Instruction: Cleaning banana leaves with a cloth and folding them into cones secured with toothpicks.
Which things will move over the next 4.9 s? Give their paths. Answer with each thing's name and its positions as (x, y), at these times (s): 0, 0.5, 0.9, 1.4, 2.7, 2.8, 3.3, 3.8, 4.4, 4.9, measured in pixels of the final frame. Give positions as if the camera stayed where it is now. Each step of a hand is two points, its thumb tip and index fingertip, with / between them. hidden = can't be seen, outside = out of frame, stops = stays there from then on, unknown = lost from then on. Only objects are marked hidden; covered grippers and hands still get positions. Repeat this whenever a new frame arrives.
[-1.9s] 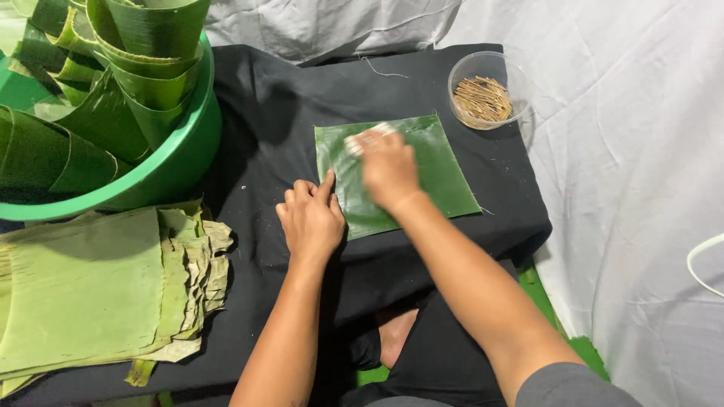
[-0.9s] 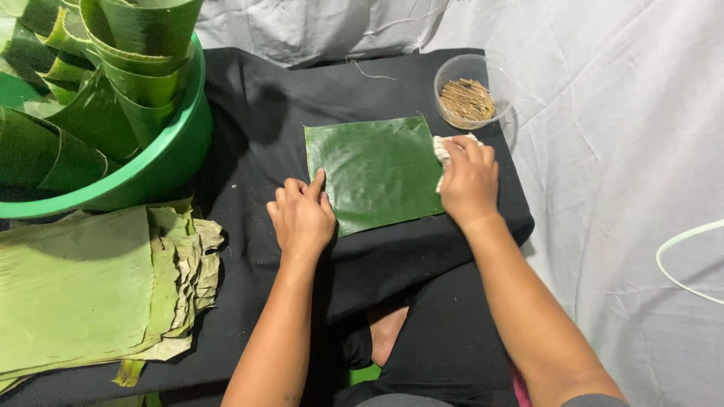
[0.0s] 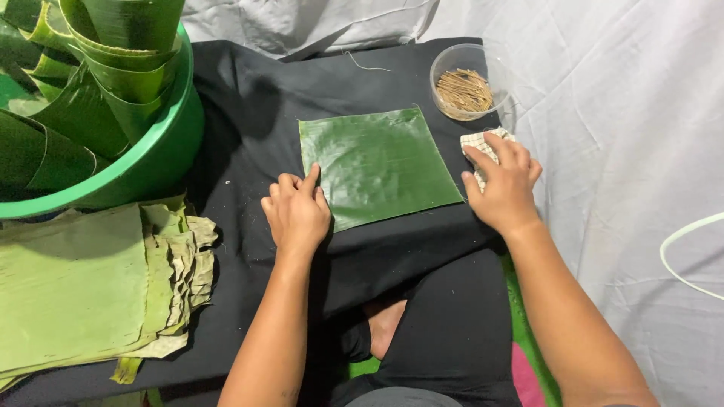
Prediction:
white checkered cloth: (484, 147) (504, 191) stops
dark green banana leaf: (378, 166) (377, 167) (386, 167) (378, 192) (371, 209) (372, 221) (377, 283) (378, 169) (375, 195) (377, 234)
left hand: (318, 190)/(317, 171) (316, 190)/(316, 171) (350, 246)/(336, 178) (308, 179)/(301, 180) (318, 162)/(310, 113) (330, 163)/(341, 160) (346, 178)/(349, 181) (313, 191)/(284, 153) (296, 202)/(323, 186) (352, 176)/(341, 190)
right hand: (466, 175)/(465, 152) (465, 199)/(442, 186) (440, 160)/(438, 158) (424, 146)/(440, 99) (394, 176)/(384, 181) (377, 209)/(378, 214) (391, 212)/(370, 226) (455, 122)/(461, 121) (438, 157)/(418, 153) (410, 231)/(399, 243)

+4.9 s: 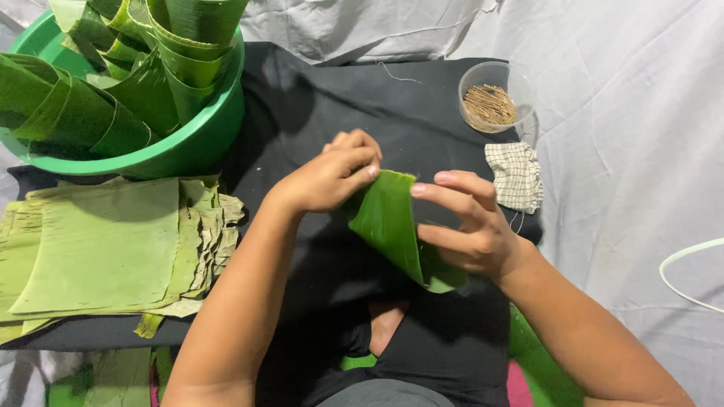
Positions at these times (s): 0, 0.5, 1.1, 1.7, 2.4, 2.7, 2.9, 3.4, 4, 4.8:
dark green banana leaf: (396, 224) (428, 220) (436, 212) (427, 184) (430, 169) (426, 163) (426, 163) (418, 135) (428, 134) (435, 119)
left hand: (378, 170)/(366, 182) (386, 235)/(380, 201) (381, 281)/(405, 247) (410, 269)/(421, 213) (404, 256)/(423, 210) (415, 245)/(426, 196) (412, 240)/(427, 207) (391, 207)/(412, 198) (403, 202)/(414, 181) (400, 186)/(421, 174)
right hand: (427, 222)/(416, 233) (433, 202)/(436, 203) (477, 168)/(451, 143) (492, 143)/(480, 133) (507, 124)/(476, 103) (422, 200)/(434, 160) (430, 192)/(427, 166) (420, 165)/(412, 157) (419, 178)/(421, 154) (427, 174)/(426, 144)

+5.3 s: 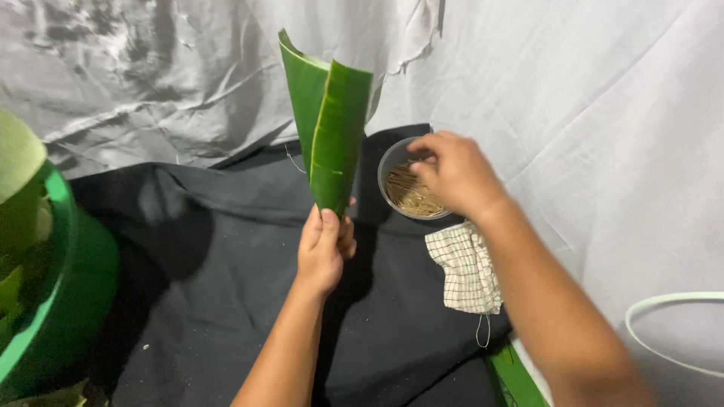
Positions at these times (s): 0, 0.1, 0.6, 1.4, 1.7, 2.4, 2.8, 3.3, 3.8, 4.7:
dark green banana leaf: (328, 127) (325, 121) (321, 126) (324, 125) (334, 126) (331, 127) (395, 121) (356, 138) (331, 146) (335, 146)
wooden toothpick: hidden hidden hidden (362, 198) (348, 204) (346, 206) (351, 209) (343, 211) (346, 214) (348, 222)
left hand: (323, 207)/(351, 200) (322, 198)/(351, 192) (315, 201)/(346, 194) (315, 207)/(348, 196) (323, 212)/(350, 201) (335, 220)/(347, 192) (342, 221)/(341, 184) (339, 218)/(359, 217) (339, 218)/(358, 218) (351, 234)/(341, 200)
right hand: (418, 168)/(413, 152) (430, 167)/(425, 157) (419, 170)/(427, 175) (381, 204)/(373, 203) (364, 209)/(355, 206) (362, 209)/(355, 207) (358, 215)/(358, 215) (359, 211)/(352, 211) (355, 220)/(354, 222) (356, 218)/(350, 222)

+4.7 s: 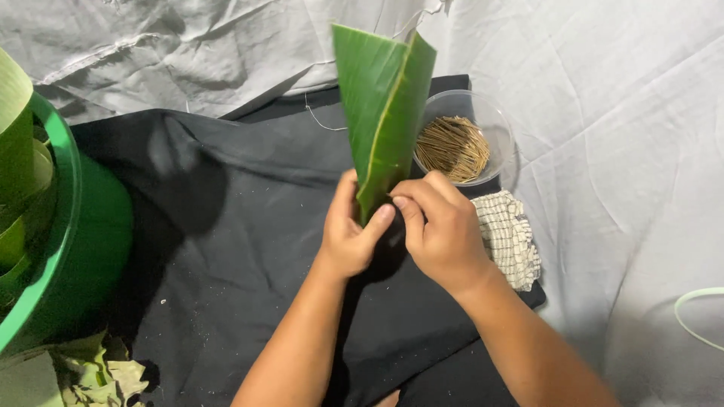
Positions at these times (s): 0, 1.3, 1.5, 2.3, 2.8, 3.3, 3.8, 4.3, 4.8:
dark green banana leaf: (382, 111) (354, 147) (359, 142) (365, 143) (367, 143) (366, 137) (376, 153) (461, 210) (375, 208)
wooden toothpick: (390, 197) (376, 219) (377, 224) (383, 225) hidden hidden hidden hidden hidden
left hand: (390, 211)/(381, 173) (343, 201)/(391, 192) (350, 207)/(383, 178) (355, 216)/(381, 186) (362, 216)/(384, 184) (373, 214)/(389, 188) (397, 231)/(385, 223) (410, 277)/(408, 233) (388, 319)/(360, 316)
right hand: (400, 193)/(392, 197) (386, 214)/(381, 223) (385, 214)/(380, 228) (382, 214)/(400, 216) (386, 212)/(408, 213) (402, 216)/(414, 202) (405, 224)/(421, 229) (387, 283)/(406, 211) (406, 256)/(389, 208)

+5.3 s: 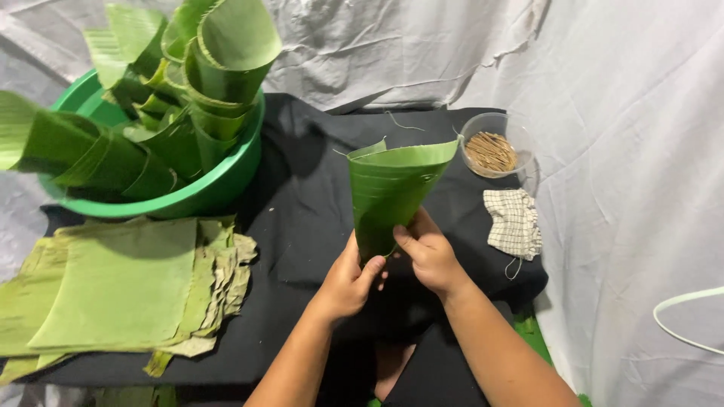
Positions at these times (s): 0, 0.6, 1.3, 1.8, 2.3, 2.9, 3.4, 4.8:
white checkered cloth: (512, 223) (512, 223) (512, 223) (512, 223) (512, 223) (512, 223) (512, 223) (384, 211)
dark green banana leaf: (393, 192) (300, 199) (154, 143) (174, 141) (164, 150) stops
pale green banana leaf: (122, 285) (122, 285) (122, 285) (122, 285) (122, 285) (172, 269) (208, 274) (380, 196)
left hand: (383, 253)/(383, 219) (310, 269)/(295, 241) (188, 179)/(102, 131) (208, 175)/(184, 158) (128, 234)/(110, 221) (126, 279)/(107, 280) (130, 310)/(144, 318) (344, 224)/(339, 232)
right hand: (395, 225)/(386, 205) (320, 240)/(315, 212) (196, 164)/(192, 135) (221, 158)/(213, 129) (243, 182)/(247, 161) (205, 265)/(213, 232) (277, 238)/(290, 191) (387, 231)/(373, 206)

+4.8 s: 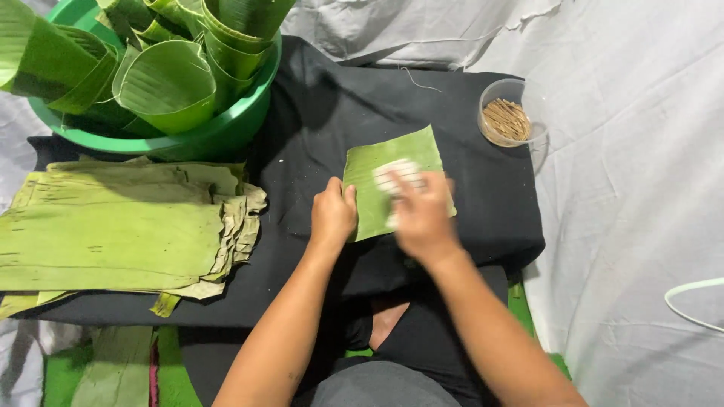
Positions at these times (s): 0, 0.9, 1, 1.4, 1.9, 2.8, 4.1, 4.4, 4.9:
white checkered cloth: (396, 179) (361, 177) (372, 175) (435, 156) (386, 161) (425, 135) (378, 179) (455, 165) (412, 187)
pale green banana leaf: (390, 164) (406, 179) (407, 177) (395, 186) (386, 187) (395, 189) (409, 172) (398, 185) (399, 174)
right hand: (397, 200)/(385, 173) (351, 195)/(355, 176) (373, 194)/(364, 177) (431, 166)/(433, 154) (385, 174)/(383, 162) (419, 152)/(412, 139) (379, 196)/(366, 180) (459, 177)/(452, 161) (413, 210)/(403, 193)

